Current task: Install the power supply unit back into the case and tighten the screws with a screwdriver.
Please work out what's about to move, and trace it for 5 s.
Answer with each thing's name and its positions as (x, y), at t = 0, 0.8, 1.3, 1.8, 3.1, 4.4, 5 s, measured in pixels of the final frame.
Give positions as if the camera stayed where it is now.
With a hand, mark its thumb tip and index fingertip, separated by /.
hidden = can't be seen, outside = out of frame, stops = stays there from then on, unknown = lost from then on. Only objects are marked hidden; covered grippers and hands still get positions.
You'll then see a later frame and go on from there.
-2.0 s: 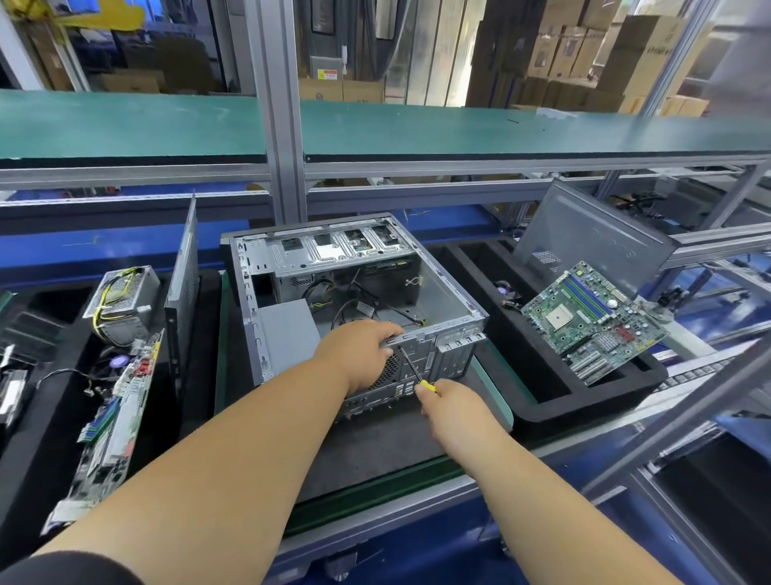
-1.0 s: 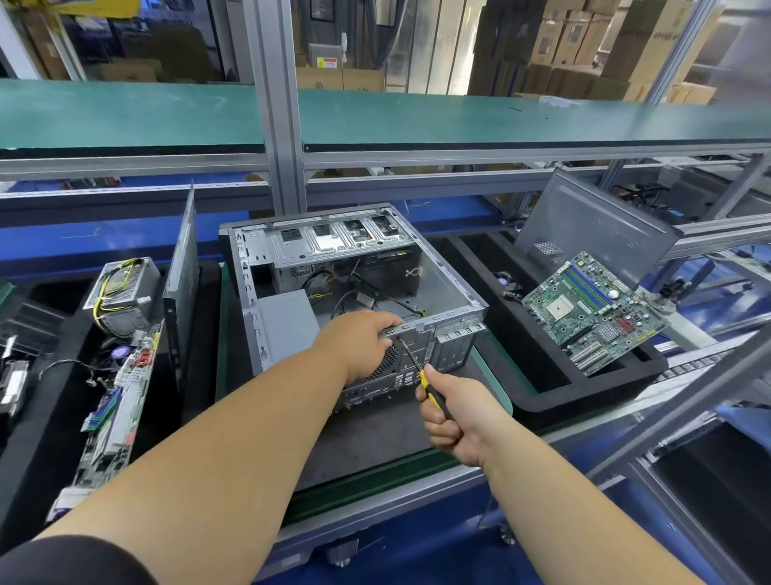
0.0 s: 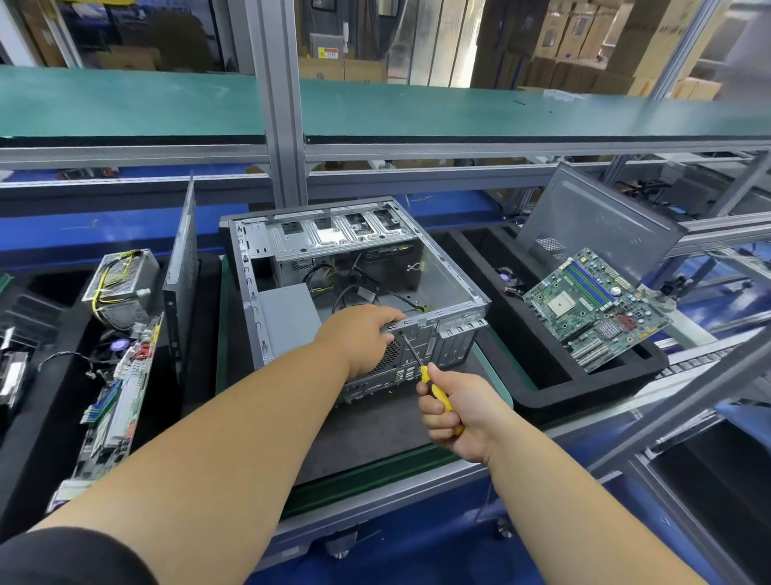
right hand: (426, 367)/(423, 392) (424, 373)/(420, 394) (421, 369)/(424, 392) (416, 374)/(428, 388) (426, 374)/(407, 384) (427, 370)/(418, 398) (423, 373)/(437, 394)

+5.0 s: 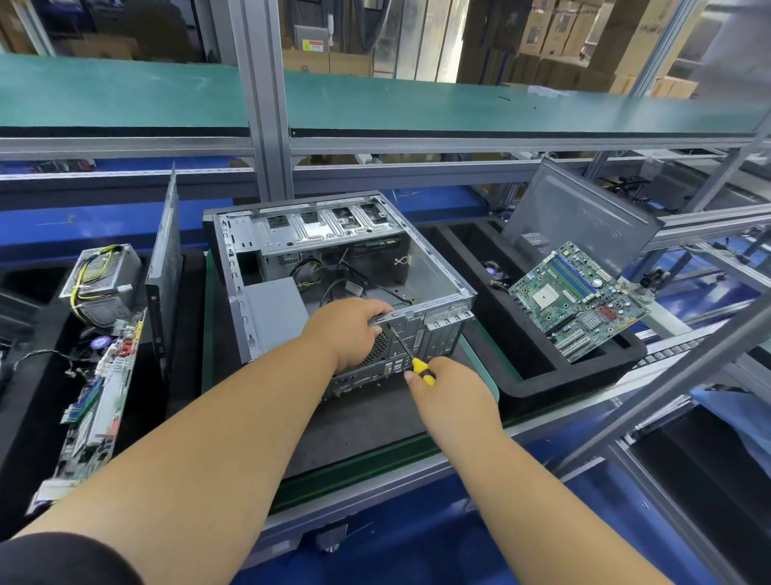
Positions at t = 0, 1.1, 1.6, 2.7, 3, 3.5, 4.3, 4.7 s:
yellow and black screwdriver: (423, 370) (420, 364) (426, 369) (429, 372) (459, 373) (538, 339) (506, 320) (420, 343)
left hand: (376, 323)/(391, 307) (382, 327)/(390, 285) (389, 325)/(399, 339) (395, 321)/(404, 327) (398, 325)/(411, 331) (496, 339)/(511, 348) (422, 294)/(437, 303) (338, 343)/(338, 304)
right hand: (411, 365)/(424, 385) (423, 358)/(425, 366) (418, 370)/(425, 362) (424, 380)/(427, 360) (461, 378)/(457, 367) (502, 342)/(503, 339) (494, 324)/(497, 329) (413, 357)/(418, 354)

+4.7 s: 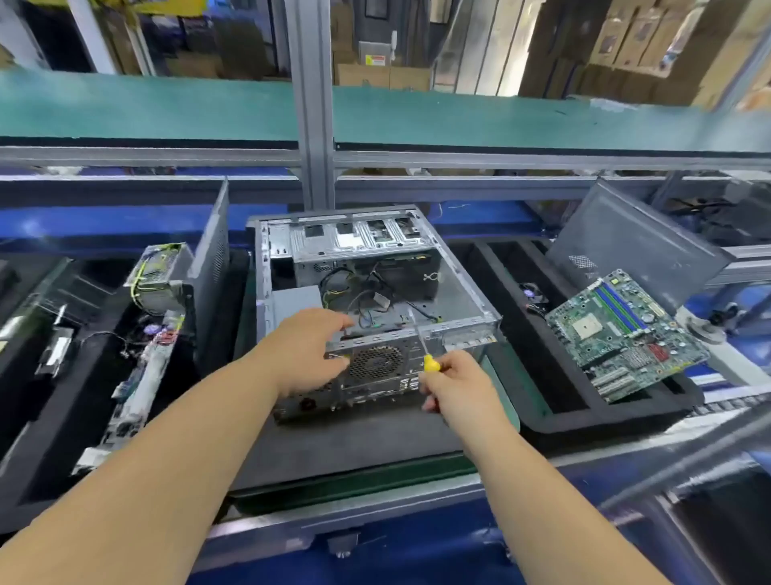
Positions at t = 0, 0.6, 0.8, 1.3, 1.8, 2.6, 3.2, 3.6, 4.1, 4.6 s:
yellow and black screwdriver: (431, 364) (368, 402) (367, 402) (364, 411) (362, 413) (369, 408) (366, 411) (365, 411) (359, 414) (359, 415)
left hand: (349, 355)/(355, 316) (345, 353)/(355, 329) (345, 351)/(354, 330) (345, 351)/(351, 335) (343, 350)/(352, 331) (327, 365)/(340, 382) (337, 359)/(356, 366) (347, 358)/(357, 359) (350, 357)/(359, 360) (358, 361)/(358, 364)
right hand: (423, 377)/(428, 375) (365, 403)/(363, 417) (366, 402)/(363, 416) (359, 392)/(336, 416) (344, 398)/(344, 413) (351, 397)/(365, 410) (359, 395)/(351, 417) (339, 404)/(360, 409) (360, 404)/(336, 416) (335, 409)/(351, 420)

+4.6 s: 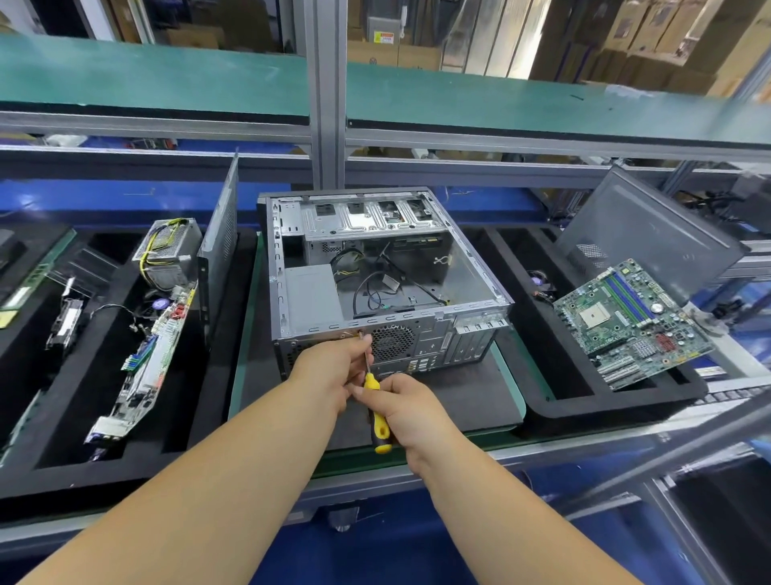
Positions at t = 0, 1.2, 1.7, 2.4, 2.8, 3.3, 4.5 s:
yellow and black screwdriver: (373, 392) (380, 384) (378, 383) (359, 384) (363, 375) (361, 383) (362, 374)
left hand: (372, 339)/(372, 343) (355, 339)/(366, 313) (356, 332)/(355, 325) (350, 324)/(353, 315) (349, 324)/(351, 318) (349, 328)/(355, 313) (360, 324)/(357, 313)
right hand: (350, 385)/(365, 397) (372, 387)/(372, 403) (375, 382)/(377, 401) (364, 375)/(340, 391) (356, 373)/(367, 385) (359, 379)/(347, 392) (359, 367)/(366, 386)

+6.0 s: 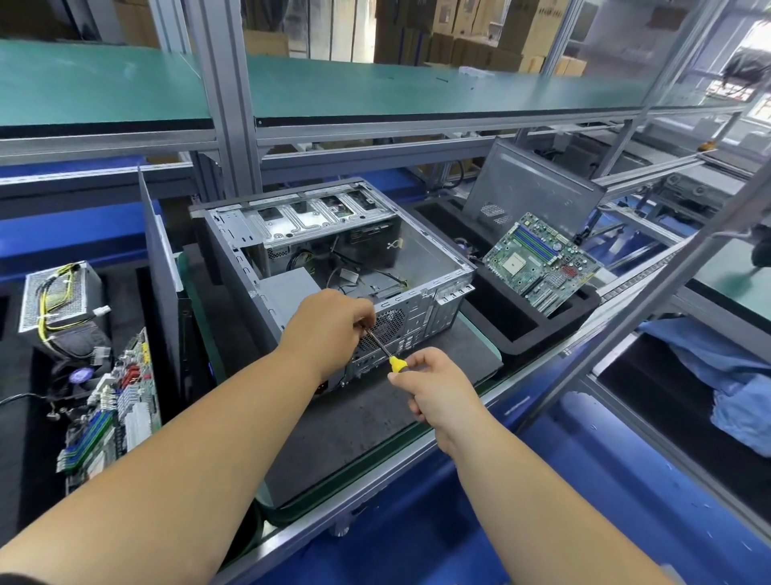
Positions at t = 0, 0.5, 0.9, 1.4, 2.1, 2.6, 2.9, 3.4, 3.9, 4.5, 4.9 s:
yellow and black screwdriver: (398, 364) (398, 369) (414, 369) (434, 338) (499, 288) (540, 291) (530, 285) (511, 289) (480, 334) (435, 368) (434, 365)
left hand: (357, 324)/(371, 323) (363, 320)/(376, 320) (363, 327)/(367, 327) (365, 330)/(356, 331) (481, 310)/(489, 303) (526, 302)/(526, 289) (528, 298)/(509, 275) (449, 287)/(441, 274) (417, 298)/(390, 281) (404, 294)/(391, 298) (404, 294)/(390, 298)
right hand: (391, 373)/(402, 366) (398, 366)/(393, 369) (412, 369)/(409, 370) (432, 337)/(430, 339) (479, 293)/(489, 303) (516, 299)/(538, 303) (512, 292)/(515, 296) (503, 292)/(507, 299) (478, 340)/(482, 344) (431, 365)/(432, 377) (431, 364)/(428, 372)

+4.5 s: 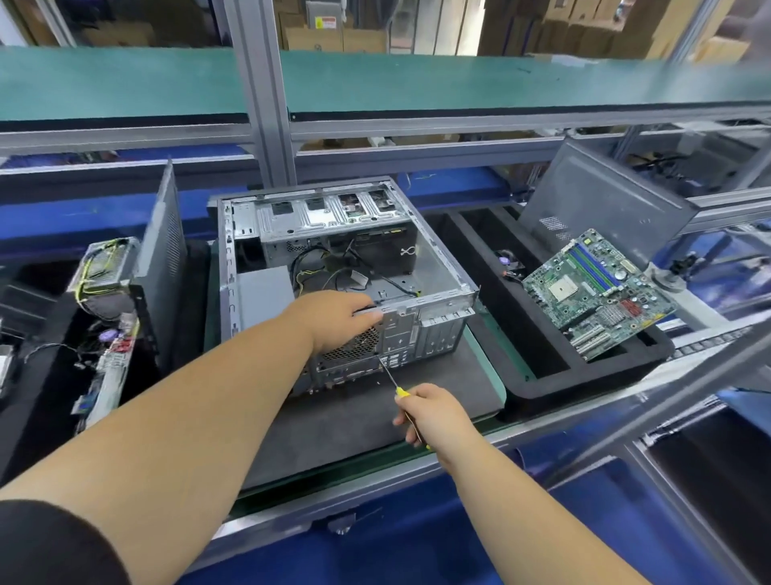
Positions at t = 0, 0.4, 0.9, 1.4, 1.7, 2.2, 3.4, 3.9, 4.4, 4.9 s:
right hand: (399, 393)/(398, 405) (398, 391)/(394, 400) (396, 385)/(386, 407) (394, 379)/(387, 405) (395, 390)/(386, 411) (395, 389)/(407, 407) (399, 386)/(381, 405) (398, 394)/(408, 407) (399, 389)/(385, 410) (393, 393)/(408, 399)

